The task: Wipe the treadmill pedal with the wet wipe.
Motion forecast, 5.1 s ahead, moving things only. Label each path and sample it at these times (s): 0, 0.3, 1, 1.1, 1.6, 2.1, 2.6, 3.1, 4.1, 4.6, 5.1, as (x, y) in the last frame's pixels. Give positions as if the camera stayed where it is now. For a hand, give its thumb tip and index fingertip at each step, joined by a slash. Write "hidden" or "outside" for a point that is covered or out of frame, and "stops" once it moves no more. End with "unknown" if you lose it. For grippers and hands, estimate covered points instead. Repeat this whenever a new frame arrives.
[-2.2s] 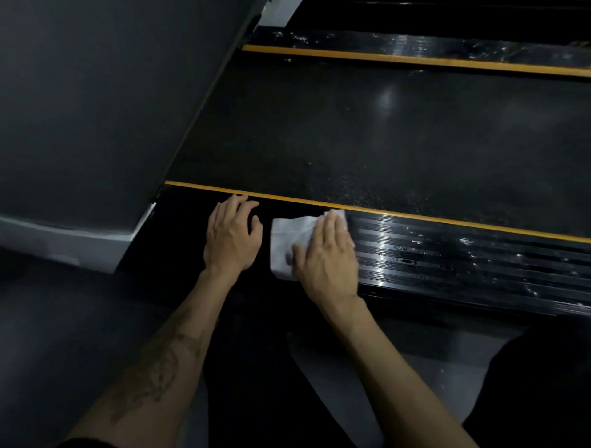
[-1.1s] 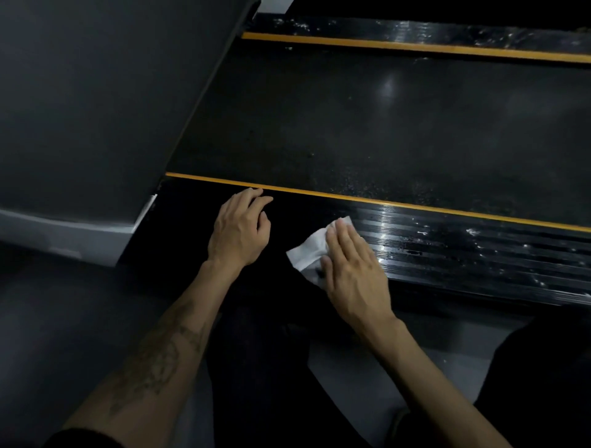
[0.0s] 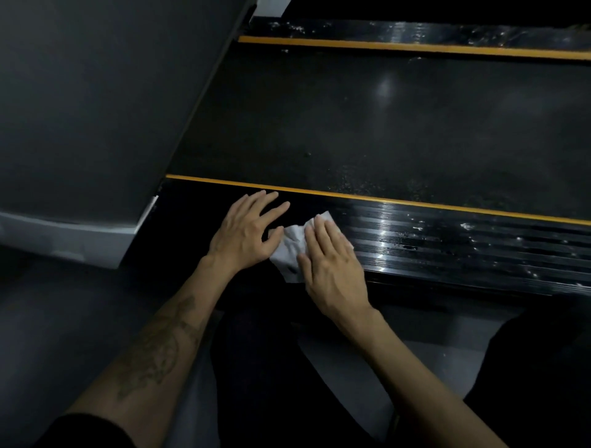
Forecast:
white wet wipe: (307, 246) (312, 244) (324, 252) (316, 242) (314, 245) (320, 259) (340, 263) (342, 259) (351, 254) (357, 258) (363, 254)
left hand: (278, 228)/(283, 205) (277, 218)/(281, 200) (277, 215)/(278, 198) (277, 216)/(278, 198) (274, 217)/(277, 196) (274, 216)/(276, 197) (273, 217)/(276, 198) (272, 218)/(275, 199) (303, 214)/(304, 202) stops
right hand: (305, 253)/(315, 227) (310, 245)/(329, 222) (316, 264)/(339, 235) (300, 253)/(326, 224) (297, 256)/(314, 229) (298, 279)/(314, 242) (321, 285)/(330, 248) (322, 274)/(336, 241) (327, 272)/(345, 239) (339, 276)/(349, 242) (342, 272)/(356, 238)

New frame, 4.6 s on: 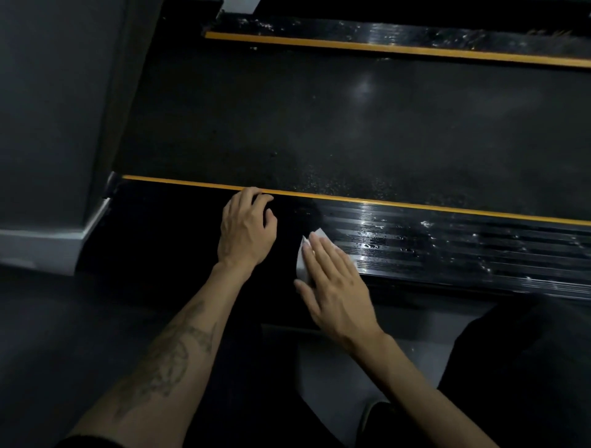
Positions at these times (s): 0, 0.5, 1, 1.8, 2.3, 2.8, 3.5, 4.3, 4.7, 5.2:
white wet wipe: (319, 258) (325, 253) (324, 248) (318, 243) (313, 234) (295, 238) (307, 218) (329, 221) (340, 224) (340, 226)
left hand: (266, 213)/(266, 200) (268, 212)/(267, 200) (269, 212)/(267, 199) (268, 212)/(266, 199) (267, 213)/(267, 201) (267, 212)/(267, 200) (267, 213)/(268, 200) (279, 216)/(284, 198) (298, 216)/(293, 202) (297, 215)/(298, 199)
right hand: (301, 276)/(312, 242) (304, 272)/(319, 237) (309, 254)/(324, 222) (304, 243)/(317, 212) (303, 230)/(313, 205) (288, 234)/(290, 210) (295, 212)/(307, 187) (318, 215)/(330, 190) (322, 225)/(339, 204) (328, 234)/(329, 205)

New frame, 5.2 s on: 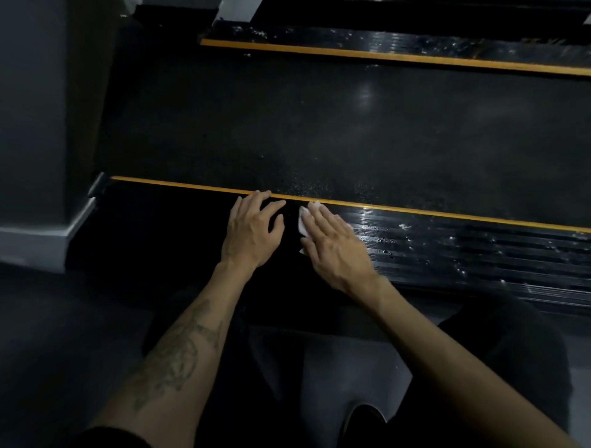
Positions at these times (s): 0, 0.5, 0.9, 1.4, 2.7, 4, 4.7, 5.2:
white wet wipe: (319, 227) (343, 225) (335, 230) (318, 237) (337, 239) (314, 259) (324, 258) (321, 266)
left hand: (278, 217)/(279, 200) (279, 218)/(279, 202) (277, 219)/(278, 204) (276, 220)/(277, 204) (279, 224)/(279, 210) (279, 223)/(280, 210) (279, 223)/(279, 211) (284, 225)/(285, 217)
right hand: (306, 235)/(309, 207) (324, 227)/(337, 207) (312, 234)/(328, 210) (295, 251)/(307, 223) (317, 245)/(334, 216) (293, 273)/(310, 238) (302, 266)/(327, 236) (303, 278)/(318, 245)

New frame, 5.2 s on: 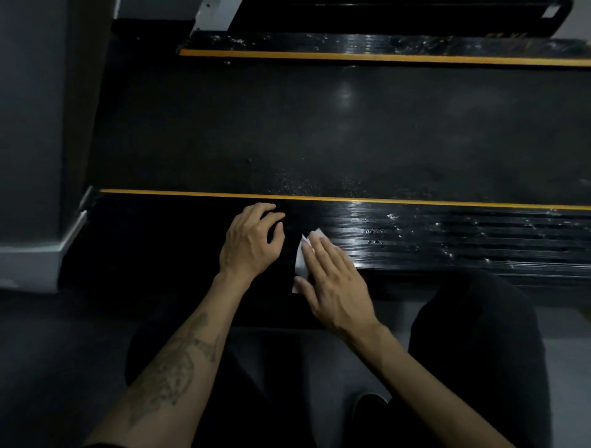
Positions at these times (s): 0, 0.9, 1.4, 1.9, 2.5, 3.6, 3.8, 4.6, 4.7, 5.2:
white wet wipe: (317, 260) (330, 260) (325, 263) (320, 261) (342, 261) (365, 262) (343, 264) (345, 255) (358, 256) (367, 252)
left hand: (277, 224)/(278, 216) (275, 226)/(278, 214) (280, 229)/(278, 214) (282, 225)/(279, 219) (288, 226)/(285, 215) (305, 224)/(297, 220) (305, 225)/(301, 216) (306, 224)/(300, 209) stops
right hand: (300, 274)/(311, 241) (318, 268)/(332, 238) (308, 277)/(326, 243) (301, 282)/(310, 243) (337, 278)/(345, 239) (354, 269)/(368, 241) (322, 281)/(336, 246) (324, 265)/(342, 234) (344, 262)/(359, 233) (353, 251)/(377, 232)

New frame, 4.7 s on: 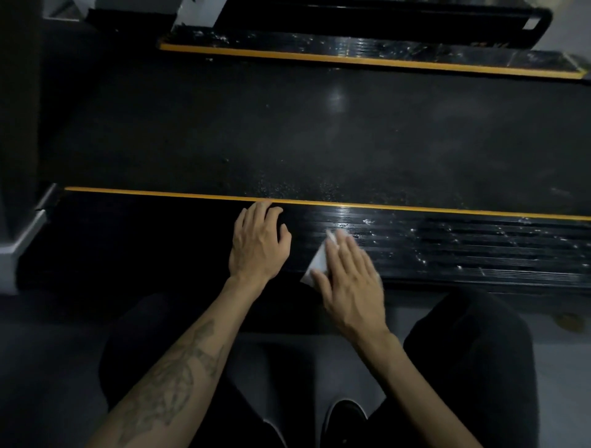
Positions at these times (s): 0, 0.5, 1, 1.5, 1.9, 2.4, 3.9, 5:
white wet wipe: (332, 261) (341, 257) (341, 256) (326, 252) (324, 249) (347, 240) (343, 225) (348, 238)
left hand: (280, 227)/(276, 212) (279, 226)/(275, 212) (279, 226)/(275, 211) (278, 227)/(275, 212) (278, 226)/(274, 212) (278, 226)/(274, 212) (273, 225)/(275, 213) (294, 224)/(291, 212)
right hand: (317, 268)/(334, 238) (326, 256)/(352, 237) (313, 250)/(343, 227) (301, 256)/(316, 227) (302, 249)/(312, 222) (326, 237)/(342, 212) (324, 220)/(336, 197) (326, 235)/(334, 207)

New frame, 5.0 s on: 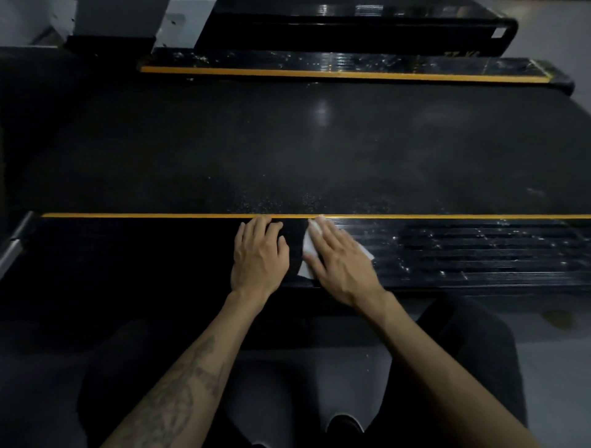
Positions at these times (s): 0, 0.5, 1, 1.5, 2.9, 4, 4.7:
white wet wipe: (331, 249) (358, 244) (339, 251) (351, 257) (343, 271) (343, 280) (353, 275)
left hand: (277, 238)/(274, 226) (287, 240)/(286, 225) (288, 243)/(287, 228) (293, 248)/(292, 232) (289, 249)/(294, 232) stops
right hand: (309, 249)/(316, 220) (339, 236)/(354, 214) (318, 249)/(331, 226) (329, 256)/(335, 229) (320, 271)/(331, 244) (323, 286)/(335, 255) (329, 279)/(350, 251)

